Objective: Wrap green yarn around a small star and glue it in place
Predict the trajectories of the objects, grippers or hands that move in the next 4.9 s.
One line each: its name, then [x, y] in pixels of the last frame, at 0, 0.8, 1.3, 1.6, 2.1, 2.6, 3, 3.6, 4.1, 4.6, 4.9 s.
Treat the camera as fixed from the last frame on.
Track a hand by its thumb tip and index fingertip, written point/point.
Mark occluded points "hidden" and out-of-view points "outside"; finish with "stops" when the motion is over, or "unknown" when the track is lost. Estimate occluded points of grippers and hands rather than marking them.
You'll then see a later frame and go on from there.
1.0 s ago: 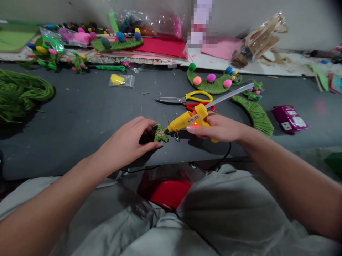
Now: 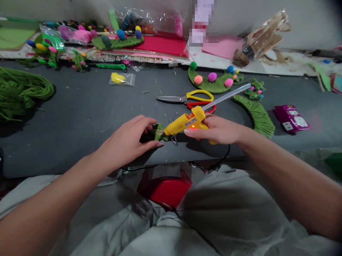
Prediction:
yellow hot glue gun: [190, 122] [187, 121] [186, 121] [186, 121] [187, 118] [195, 113] [198, 115] [197, 116] stops
green yarn strand: hidden hidden hidden hidden hidden hidden hidden hidden [143, 144] [141, 128] [136, 123]
left hand: [164, 144]/[157, 126] [163, 143]/[157, 126] [163, 144]/[157, 126] [163, 143]/[157, 126] [164, 144]/[157, 126] [151, 135]/[152, 128] [155, 135]/[157, 133] [154, 134]/[156, 136] [145, 126]/[148, 127] [128, 106]/[128, 105] [116, 105]/[114, 103]
right hand: [185, 135]/[195, 139] [182, 136]/[192, 139] [181, 135]/[185, 138] [182, 134]/[183, 137] [182, 131]/[190, 134] [187, 126]/[197, 131] [190, 127]/[200, 134] [189, 129]/[200, 136] [190, 130]/[199, 137] stops

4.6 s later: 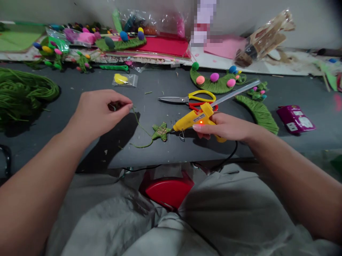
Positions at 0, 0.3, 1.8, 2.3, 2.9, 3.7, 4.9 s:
yellow hot glue gun: [199, 117] [198, 118] [199, 117] [188, 117] [186, 119] stops
green yarn strand: [143, 129] [138, 124] hidden hidden [100, 130] stops
left hand: [131, 106]/[131, 105] [119, 106]/[117, 103] unknown
right hand: [192, 131]/[200, 137] [192, 132]/[200, 138] [192, 131]/[198, 137] [182, 129]/[188, 136] [179, 131]/[186, 136] [179, 131]/[178, 132] [182, 134]/[186, 138]

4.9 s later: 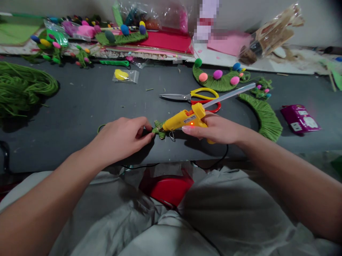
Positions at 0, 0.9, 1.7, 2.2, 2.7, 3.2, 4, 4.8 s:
right hand: [184, 132]/[188, 136] [183, 132]/[189, 138] [183, 131]/[191, 137] [184, 130]/[196, 136] [187, 130]/[200, 137] [185, 126]/[196, 134] [178, 126]/[186, 133] [181, 123]/[190, 132]

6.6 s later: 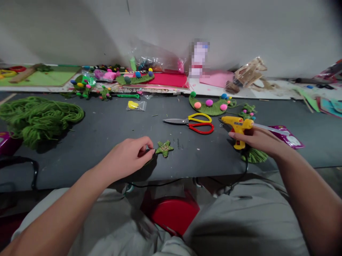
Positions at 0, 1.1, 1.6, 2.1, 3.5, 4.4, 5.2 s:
green yarn strand: hidden [148, 156] hidden hidden [204, 171] [198, 160] [197, 160]
left hand: [154, 151]/[150, 152] [153, 142]/[151, 144] [165, 163]/[168, 161] [162, 163]/[161, 159] [180, 213]/[197, 204] [162, 149]/[161, 150] [160, 152]/[158, 150]
right hand: [229, 134]/[230, 135] [233, 157]/[253, 164] [172, 180]/[165, 168] [175, 160]/[162, 177] [192, 142]/[191, 149] [170, 144]/[171, 146] [168, 143]/[169, 145]

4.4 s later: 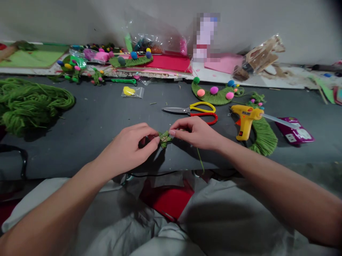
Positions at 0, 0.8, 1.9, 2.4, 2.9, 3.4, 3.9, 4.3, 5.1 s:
left hand: [159, 140]/[159, 141] [158, 143]/[155, 141] [155, 143]/[153, 143] [157, 142]/[155, 140] [157, 142]/[156, 144] [155, 141]/[154, 144] [156, 140]/[149, 146] [155, 142]/[149, 147] [155, 149]/[162, 141]

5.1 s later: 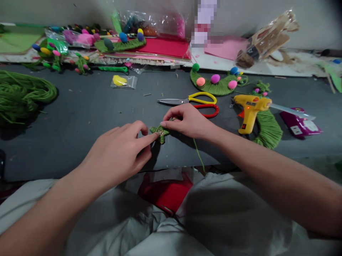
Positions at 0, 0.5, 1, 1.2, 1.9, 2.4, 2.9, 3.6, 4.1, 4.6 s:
green yarn strand: [196, 146] [196, 147] [196, 146] [196, 147] [196, 147] [196, 147] [197, 152] [197, 154] stops
left hand: [149, 146]/[158, 137] [148, 143]/[154, 137] [147, 142]/[153, 132] [147, 143]/[156, 133] [144, 140]/[153, 132] [141, 137]/[149, 128] [146, 138]/[156, 124] [154, 142]/[156, 126] [152, 142]/[155, 132] [153, 141]/[156, 129]
right hand: [161, 125]/[164, 127] [162, 125]/[165, 127] [162, 124]/[165, 127] [162, 124]/[164, 126] [162, 125]/[164, 127] [162, 124]/[165, 128] [166, 128]/[164, 129] [165, 129]/[159, 130] stops

